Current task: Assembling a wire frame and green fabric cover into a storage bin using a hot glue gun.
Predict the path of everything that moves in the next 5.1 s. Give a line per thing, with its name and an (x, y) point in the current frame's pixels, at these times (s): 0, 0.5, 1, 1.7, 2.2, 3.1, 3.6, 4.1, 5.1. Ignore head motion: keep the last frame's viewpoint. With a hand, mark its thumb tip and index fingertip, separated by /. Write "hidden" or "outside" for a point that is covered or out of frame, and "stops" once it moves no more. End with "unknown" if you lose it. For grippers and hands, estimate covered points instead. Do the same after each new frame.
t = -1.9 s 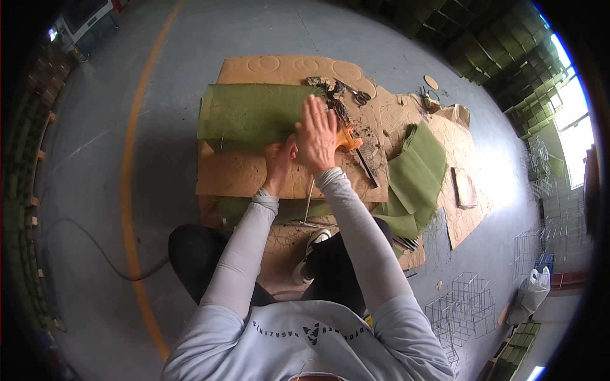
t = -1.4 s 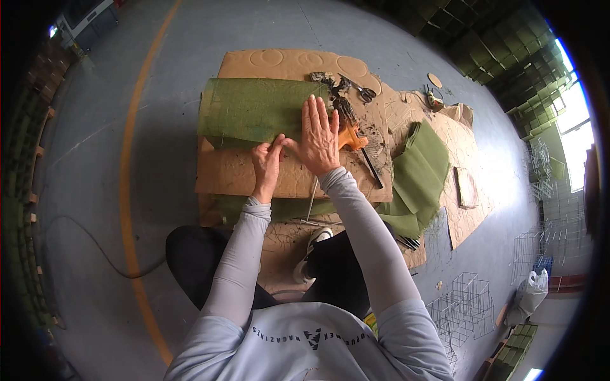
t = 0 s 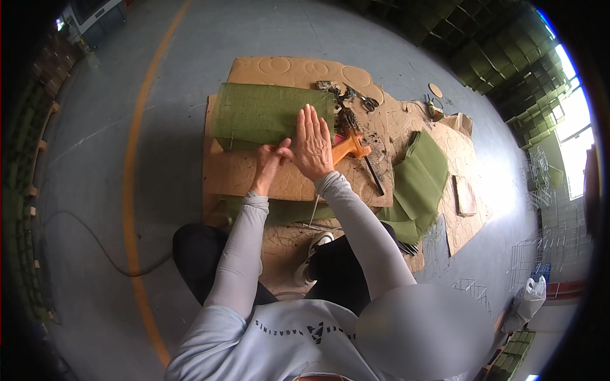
left hand: (284, 141)/(283, 159) (279, 139)/(275, 160) (273, 135)/(271, 157) (263, 137)/(256, 161) (257, 138)/(264, 156) (256, 137)/(251, 159) (264, 135)/(261, 152) (262, 137)/(260, 154) (281, 140)/(286, 109)
right hand: (276, 151)/(303, 110) (274, 150)/(301, 110) (260, 153)/(285, 110) (263, 154)/(285, 113) (254, 156)/(275, 112) unknown

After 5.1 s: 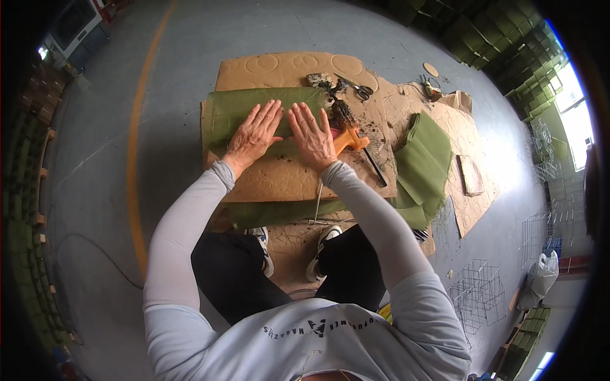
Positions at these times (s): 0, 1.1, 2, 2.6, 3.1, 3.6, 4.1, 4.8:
green fabric-covered wire frame bin: (267, 119) (263, 116) (262, 113) (253, 113) (269, 116) (263, 117) stops
orange hot glue gun: (350, 136) (350, 136) (350, 136) (350, 136) (352, 133) (372, 143) (333, 203) (295, 202)
left hand: (279, 139)/(280, 108) (305, 135)/(295, 102) (238, 127)/(221, 108) (254, 159)/(245, 146) (247, 152)/(245, 145) (241, 142)/(239, 138) (235, 131)/(232, 127) (234, 128)/(229, 127)
right hand: (292, 138)/(291, 110) (298, 132)/(301, 107) (306, 124)/(293, 106) (368, 139)/(373, 136) (325, 135)/(345, 142) (353, 151)/(354, 142) (316, 202)/(315, 182) (289, 208)/(284, 199)

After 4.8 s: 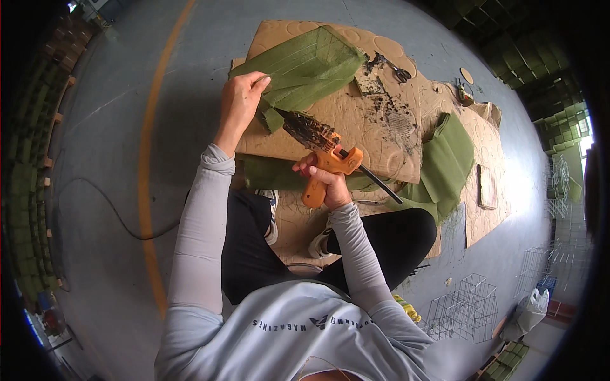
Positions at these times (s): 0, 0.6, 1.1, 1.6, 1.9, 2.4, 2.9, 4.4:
orange hot glue gun: (328, 153) (327, 148) (329, 147) (334, 144) (338, 142) (342, 139) (349, 135) (338, 142)
right hand: (311, 170)/(308, 160) (310, 166)/(307, 155) (310, 164)/(308, 156) (316, 157)/(314, 149) (320, 154)/(318, 148) (322, 150)/(321, 145) (330, 145)/(330, 139) (319, 153)/(318, 148)

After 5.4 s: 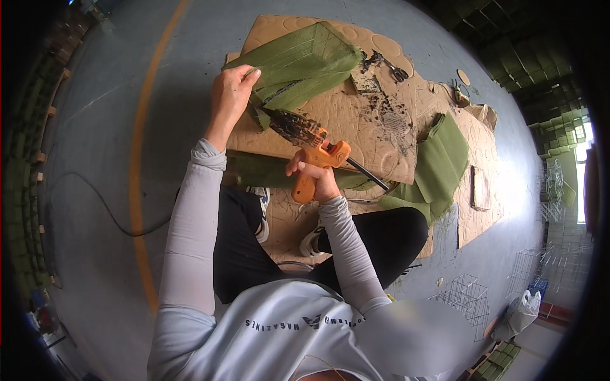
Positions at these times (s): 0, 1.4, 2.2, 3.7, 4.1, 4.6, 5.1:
green fabric-covered wire frame bin: (295, 68) (297, 65) (278, 76) stops
orange hot glue gun: (317, 150) (376, 100) (369, 102) stops
left hand: (258, 71)/(253, 71) (260, 97)/(259, 91) (199, 68)/(202, 70) (275, 100)/(277, 106) (263, 97)/(267, 110) (255, 102)/(260, 120) (256, 100)/(263, 118)
right hand: (302, 165)/(298, 159) (369, 93)/(355, 96) (369, 89)/(351, 85) (300, 81)/(316, 57) (278, 83)/(294, 57) (276, 84)/(295, 58) (268, 83)/(288, 56)

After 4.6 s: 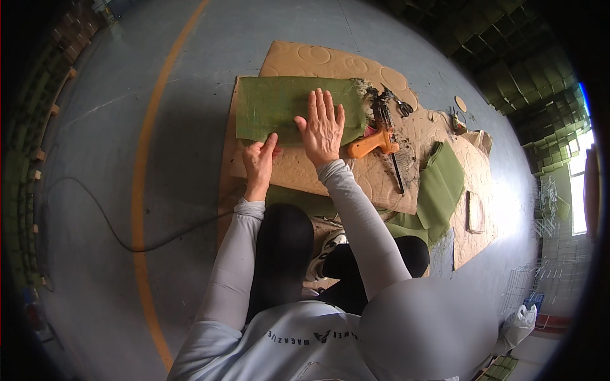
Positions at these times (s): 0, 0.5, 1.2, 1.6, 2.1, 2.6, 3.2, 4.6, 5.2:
left hand: (275, 133)/(277, 151) (275, 131)/(279, 148) (251, 134)/(257, 152) (253, 133)/(257, 151) (267, 134)/(268, 149) (267, 134)/(268, 149) (248, 135)/(248, 152) (247, 139)/(249, 148) (243, 140)/(239, 144)
right hand: (295, 117)/(315, 92) (288, 115)/(309, 90) (279, 115)/(301, 90) (279, 115)/(302, 90) (277, 119)/(301, 90) (271, 129)/(293, 92) (259, 147)/(282, 102) (239, 147)/(262, 103) (276, 130)/(282, 100)

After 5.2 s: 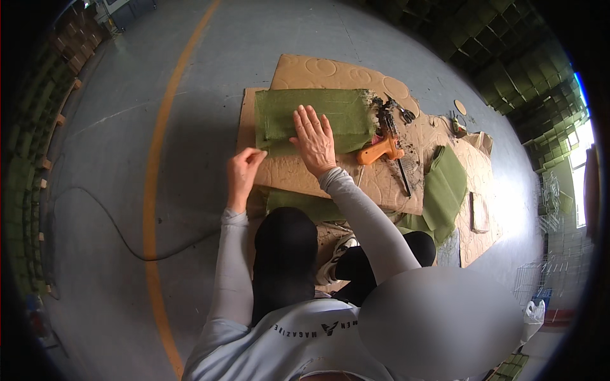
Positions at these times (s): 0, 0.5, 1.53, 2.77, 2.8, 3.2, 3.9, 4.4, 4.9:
left hand: (260, 150)/(256, 153) (303, 152)/(291, 106) (316, 145)/(307, 103) (294, 141)/(278, 103) (300, 141)/(286, 103) (330, 147)/(323, 108) (329, 170)/(340, 144) (321, 142)/(309, 106) (315, 141)/(309, 107)
right hand: (290, 140)/(295, 112) (291, 141)/(299, 112) (314, 139)/(324, 111) (311, 128)/(327, 99) (311, 130)/(326, 100) (325, 131)/(340, 104) (320, 129)/(331, 102) (316, 134)/(333, 106) (334, 143)/(344, 113)

